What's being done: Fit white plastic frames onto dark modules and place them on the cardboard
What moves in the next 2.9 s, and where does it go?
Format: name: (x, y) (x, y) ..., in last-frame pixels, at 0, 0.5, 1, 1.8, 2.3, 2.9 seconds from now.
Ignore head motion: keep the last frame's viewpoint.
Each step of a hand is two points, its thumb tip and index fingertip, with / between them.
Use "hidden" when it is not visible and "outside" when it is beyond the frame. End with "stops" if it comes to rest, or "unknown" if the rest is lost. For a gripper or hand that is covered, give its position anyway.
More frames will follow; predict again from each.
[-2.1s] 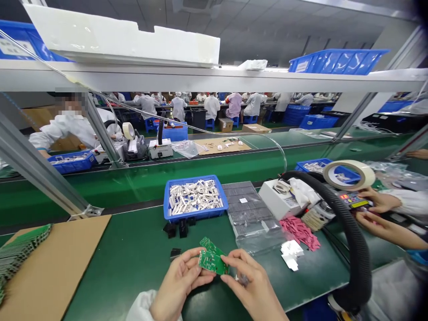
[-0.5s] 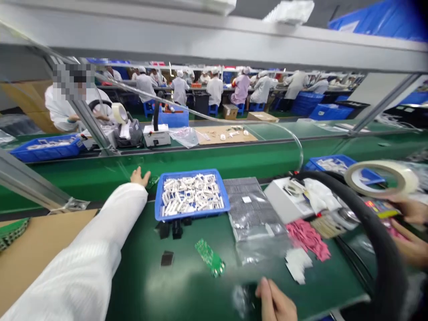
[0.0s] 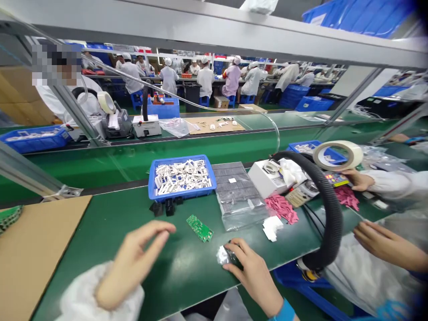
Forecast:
crumpled clear film scraps: (224, 256) (227, 259) (230, 261) (224, 284) (206, 276) (207, 278)
left hand: (171, 233)/(176, 231) (223, 262)/(236, 250) (225, 260)/(235, 261) (232, 297)/(223, 296) (214, 275)/(212, 264) (216, 275)/(215, 270)
right hand: (228, 261)/(227, 248) (235, 253)/(230, 256) (235, 257)/(230, 261) (235, 275)/(216, 264) (232, 254)/(226, 246) (235, 253)/(225, 252)

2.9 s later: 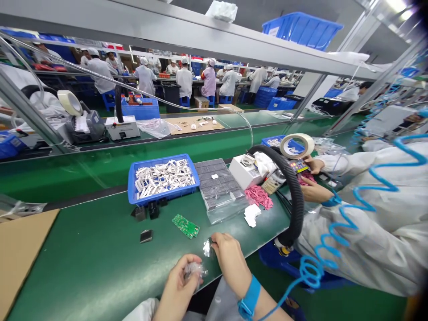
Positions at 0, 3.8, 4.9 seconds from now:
dark display module: hidden (144, 237) (190, 261)
left hand: (203, 267)/(201, 263) (114, 252)/(112, 245) (189, 268)/(192, 255)
right hand: (220, 243)/(211, 245) (203, 249)/(201, 254) (198, 256)/(197, 257)

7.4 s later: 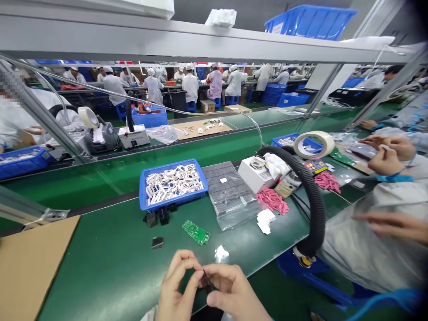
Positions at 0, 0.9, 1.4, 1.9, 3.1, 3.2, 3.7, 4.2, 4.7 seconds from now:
dark display module: (207, 280) (280, 256) (310, 261) hidden (235, 261) (229, 263) (221, 268) (221, 267) (217, 267)
white plastic frame: hidden hidden hidden (170, 179) (220, 267) (221, 269) (220, 270) (221, 268) (217, 268)
left hand: (200, 269)/(202, 275) (177, 192)/(178, 191) (182, 182)/(181, 185) (180, 181)/(175, 177) (219, 259)/(224, 253) (220, 262)/(225, 255) (220, 262)/(227, 260) (220, 260)/(228, 260) (216, 260)/(222, 256)
right hand: (210, 303)/(202, 270) (280, 265)/(283, 255) (311, 261)/(314, 263) (286, 253)/(285, 256) (238, 278)/(232, 253) (231, 282)/(224, 256) (224, 278)/(215, 254) (235, 264)/(229, 245) (272, 231)/(260, 220)

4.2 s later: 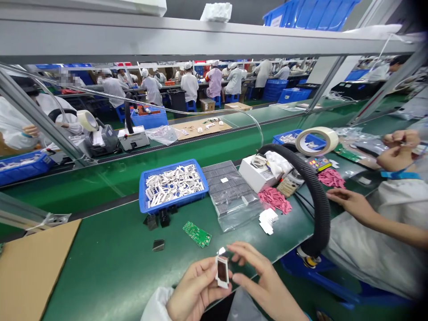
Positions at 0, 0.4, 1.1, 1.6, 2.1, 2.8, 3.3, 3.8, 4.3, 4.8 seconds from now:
dark display module: (222, 271) (218, 271) (219, 283) (218, 285) (202, 277) (210, 276) hidden hidden hidden hidden
white plastic frame: (222, 272) (218, 272) (219, 287) (218, 288) (203, 278) (212, 279) (211, 276) (215, 276) stops
white backing sheet: hidden (267, 220) (224, 269) (224, 278) (216, 267) (219, 273) (212, 275) stops
left hand: (221, 264)/(229, 264) (216, 264)/(223, 260) (215, 280)/(223, 270) (214, 282)/(224, 277) (199, 274)/(214, 266) (210, 273)/(219, 269) (209, 271)/(214, 262) (212, 271)/(217, 262) (211, 269)/(217, 261) (212, 265)/(217, 253)
right hand: (236, 267)/(230, 248) (274, 231)/(262, 220) (225, 288)/(229, 280) (229, 276)/(229, 284) (229, 279)/(227, 272) (228, 283)/(215, 260) (220, 295)/(208, 272) (282, 215)/(287, 208) (279, 209)/(284, 210) (286, 209)/(285, 211)

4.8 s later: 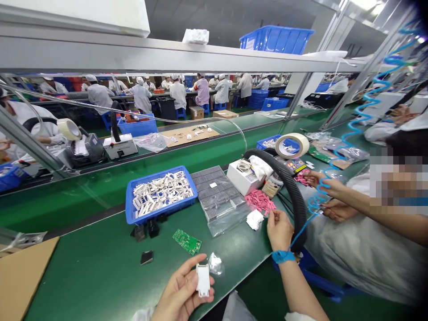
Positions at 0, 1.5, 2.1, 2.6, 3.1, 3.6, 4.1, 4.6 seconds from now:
white plastic frame: (203, 280) (203, 277) (213, 265) (213, 265) (212, 266) (212, 266) (205, 268) (170, 279)
white backing sheet: (203, 280) (203, 277) hidden hidden hidden hidden hidden (170, 279)
pink rubber strip: (272, 212) (201, 262) hidden hidden hidden hidden hidden hidden
small piece of clear tape: hidden hidden hidden (319, 213) (303, 224) (217, 264) hidden hidden
left hand: (200, 271)/(206, 258) (200, 270)/(204, 261) (212, 272)/(208, 255) unknown
right hand: (270, 209)/(270, 212) (210, 289)/(208, 282) (250, 257)/(244, 259) (321, 218)/(317, 219) (304, 230)/(306, 234) (217, 263)/(223, 274) (217, 258)/(217, 261) (191, 262)/(187, 252)

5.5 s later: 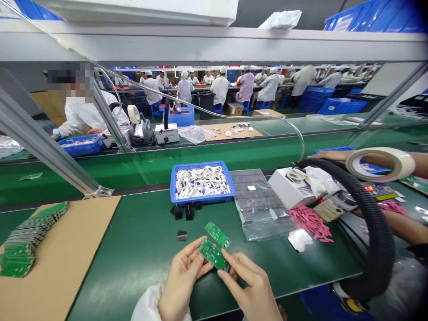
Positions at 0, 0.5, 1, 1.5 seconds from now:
green circuit board: (214, 255) (208, 255) (152, 184) (166, 173)
left hand: (206, 249)/(209, 236) (204, 244)/(203, 237) (154, 177)/(148, 175) (167, 163)/(163, 161)
right hand: (223, 270)/(218, 248) (220, 272)/(219, 249) (254, 253)/(253, 244) (251, 250)/(250, 245)

